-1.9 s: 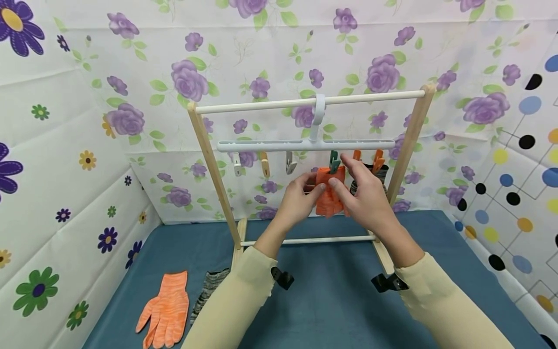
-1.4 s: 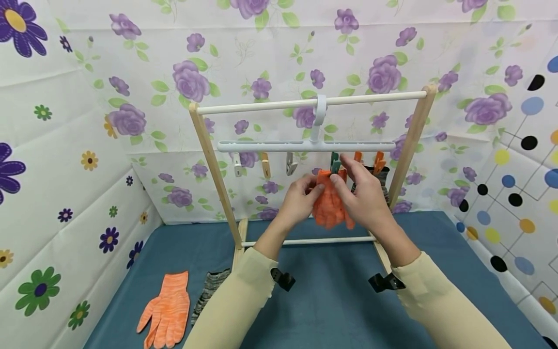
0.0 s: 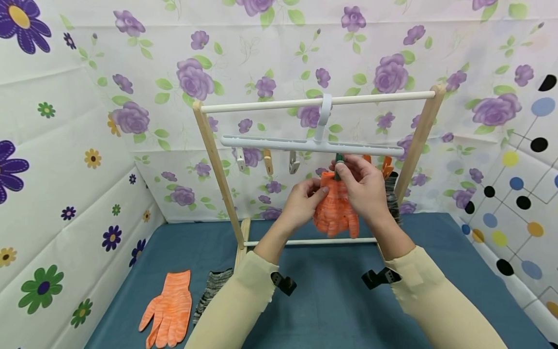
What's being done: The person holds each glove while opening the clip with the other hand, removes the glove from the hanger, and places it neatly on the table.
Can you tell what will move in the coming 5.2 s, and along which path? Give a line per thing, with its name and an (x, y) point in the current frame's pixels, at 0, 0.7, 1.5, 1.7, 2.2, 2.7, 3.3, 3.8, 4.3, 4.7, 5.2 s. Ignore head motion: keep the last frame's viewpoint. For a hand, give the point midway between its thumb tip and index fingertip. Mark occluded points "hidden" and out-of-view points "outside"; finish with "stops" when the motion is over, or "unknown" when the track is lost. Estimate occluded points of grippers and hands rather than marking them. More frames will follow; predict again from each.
orange knit glove: (335, 208) (335, 211) (330, 217) (328, 219) (323, 227) (315, 233) (305, 235) (299, 240) (289, 247) (279, 256) (272, 271)
left hand: (325, 187) (325, 190) (319, 198) (317, 200) (312, 208) (305, 213) (295, 217) (289, 221) (279, 227) (271, 234) (264, 246)
right hand: (332, 161) (333, 160) (335, 160) (335, 160) (334, 162) (334, 162) (337, 167) (340, 176) (340, 189) (340, 202) (342, 214)

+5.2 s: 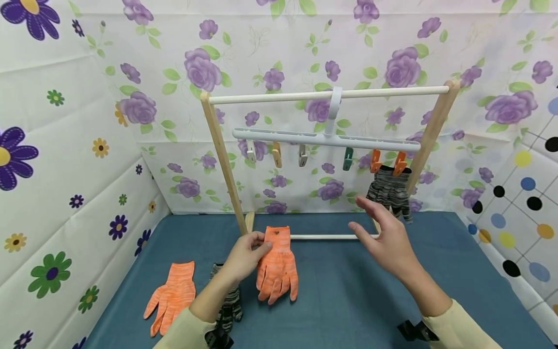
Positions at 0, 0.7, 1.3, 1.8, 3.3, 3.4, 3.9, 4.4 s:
orange knit glove: (277, 266) (274, 283) (272, 287) (275, 286) (266, 260) stops
left hand: (269, 240) (264, 255) (260, 259) (264, 261) (296, 223) (301, 221) (322, 209) (340, 198)
right hand: (348, 210) (351, 226) (355, 234) (360, 235) (393, 214) (396, 211) (405, 197) (406, 184)

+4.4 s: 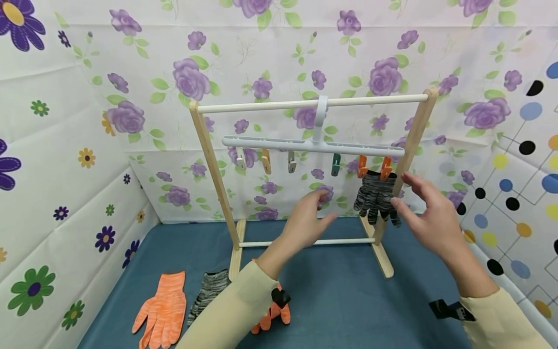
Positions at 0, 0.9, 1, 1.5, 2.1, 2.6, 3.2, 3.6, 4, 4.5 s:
grey-black knit glove: (378, 196) (379, 197) (379, 197) (377, 204) (380, 212) (380, 214) (381, 216) (377, 217) (372, 218) (363, 219)
left hand: (329, 202) (360, 181) (364, 182) (365, 189) (368, 195) (369, 199) (368, 200) (364, 203) (358, 205) (349, 208)
right hand: (391, 187) (388, 174) (388, 174) (385, 173) stops

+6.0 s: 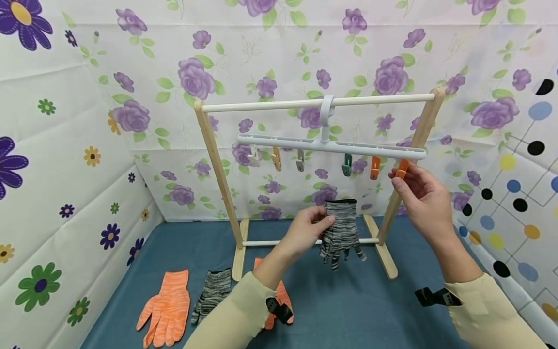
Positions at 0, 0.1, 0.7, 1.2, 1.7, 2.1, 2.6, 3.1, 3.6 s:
grey-black knit glove: (341, 232) (340, 232) (333, 234) (326, 239) (319, 250) (317, 261) (318, 276) (314, 282) (312, 285)
left hand: (329, 218) (328, 218) (322, 220) (314, 225) (307, 235) (305, 247) (303, 258) (299, 264) (298, 260)
right hand: (390, 171) (390, 171) (391, 182) (392, 200) (385, 216) (382, 225) (378, 229) (376, 233) (375, 239)

